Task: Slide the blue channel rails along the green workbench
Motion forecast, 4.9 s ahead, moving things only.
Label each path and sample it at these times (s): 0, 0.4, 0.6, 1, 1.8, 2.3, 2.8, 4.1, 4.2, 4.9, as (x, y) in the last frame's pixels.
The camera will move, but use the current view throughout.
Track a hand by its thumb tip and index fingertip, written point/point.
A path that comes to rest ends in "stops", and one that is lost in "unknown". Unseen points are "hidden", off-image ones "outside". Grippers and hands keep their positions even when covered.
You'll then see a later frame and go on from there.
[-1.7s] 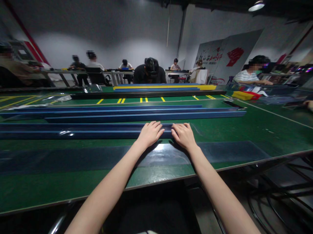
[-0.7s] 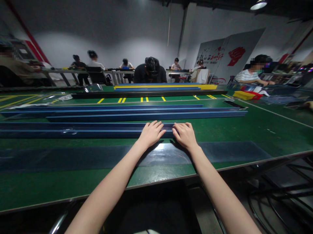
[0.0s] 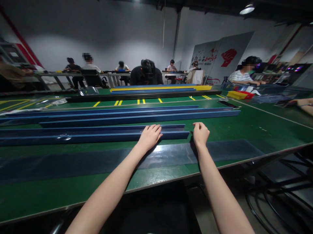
right hand: (198, 124)/(192, 124) (188, 123)/(186, 127) (185, 124)/(186, 128) (186, 124)/(187, 130) (186, 127)/(187, 129) (185, 128)/(186, 130) (185, 128)/(186, 131) stops

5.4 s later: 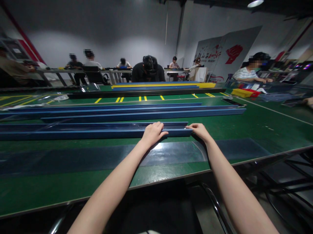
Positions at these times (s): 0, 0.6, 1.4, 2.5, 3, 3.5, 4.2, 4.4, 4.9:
long blue channel rail: (89, 131) (90, 131) (90, 132) (89, 132) (89, 131) (85, 131) (82, 130) (80, 130) (78, 130)
left hand: (168, 133)/(162, 131) (168, 133)/(161, 131) (167, 133)/(162, 131) (167, 133)/(162, 131) (165, 134)/(161, 131) (155, 133)/(154, 131) (154, 132)/(149, 131) (154, 132)/(149, 130) (154, 132)/(147, 129)
right hand: (186, 127)/(188, 131) (188, 127)/(188, 130) (187, 128)/(187, 130) (187, 128)/(187, 130) (191, 124)/(189, 126) (177, 123)/(180, 128) (165, 122)/(167, 127) (166, 122)/(168, 126) (171, 121)/(172, 126)

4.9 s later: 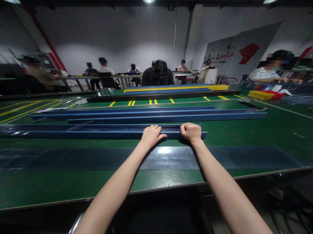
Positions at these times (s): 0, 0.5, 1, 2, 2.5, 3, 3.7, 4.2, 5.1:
long blue channel rail: (98, 132) (101, 132) (101, 132) (101, 132) (100, 132) (102, 133) (111, 133) (112, 133) (117, 133)
right hand: (183, 125)/(184, 130) (193, 125)/(193, 129) (193, 125)/(193, 129) (193, 125)/(193, 129) (184, 125)/(187, 130) (176, 126)/(178, 131) (196, 123)/(195, 129) (187, 124)/(188, 130) (194, 123)/(194, 128)

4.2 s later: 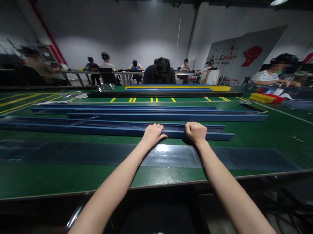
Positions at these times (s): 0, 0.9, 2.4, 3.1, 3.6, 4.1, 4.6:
long blue channel rail: (112, 129) (118, 129) (118, 129) (119, 129) (121, 129) (126, 129) (128, 130)
right hand: (188, 123)/(189, 129) (195, 123)/(195, 128) (195, 122)/(194, 128) (178, 124)/(180, 130) (186, 123)/(186, 128) (191, 123)/(192, 130) (181, 123)/(182, 129)

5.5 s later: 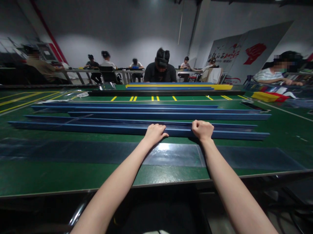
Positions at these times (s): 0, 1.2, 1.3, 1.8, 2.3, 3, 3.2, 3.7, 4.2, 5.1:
long blue channel rail: (136, 129) (137, 129) (137, 129) (138, 129) (145, 129) (147, 129) (147, 129) (150, 130) (160, 130) (159, 130)
right hand: (196, 121)/(195, 126) (194, 121)/(195, 127) (191, 122)/(193, 128) (183, 122)/(184, 127) (195, 122)/(196, 126) (193, 121)/(194, 127) (182, 122)/(183, 128) (184, 122)/(186, 127) (196, 122)/(196, 126) (196, 121)/(195, 126)

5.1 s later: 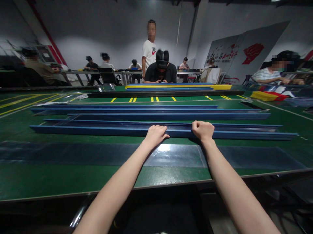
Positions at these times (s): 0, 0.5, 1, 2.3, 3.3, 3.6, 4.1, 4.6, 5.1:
long blue channel rail: (159, 131) (160, 131) (159, 130) (158, 130) (160, 130) (161, 130) (163, 131) (173, 130) (175, 131)
right hand: (196, 122)/(195, 126) (196, 122)/(195, 126) (196, 122)/(195, 126) (192, 122)/(193, 128) (177, 125)/(179, 129) (177, 125)/(179, 129) (179, 123)/(180, 129) (193, 122)/(193, 128) (180, 124)/(182, 129)

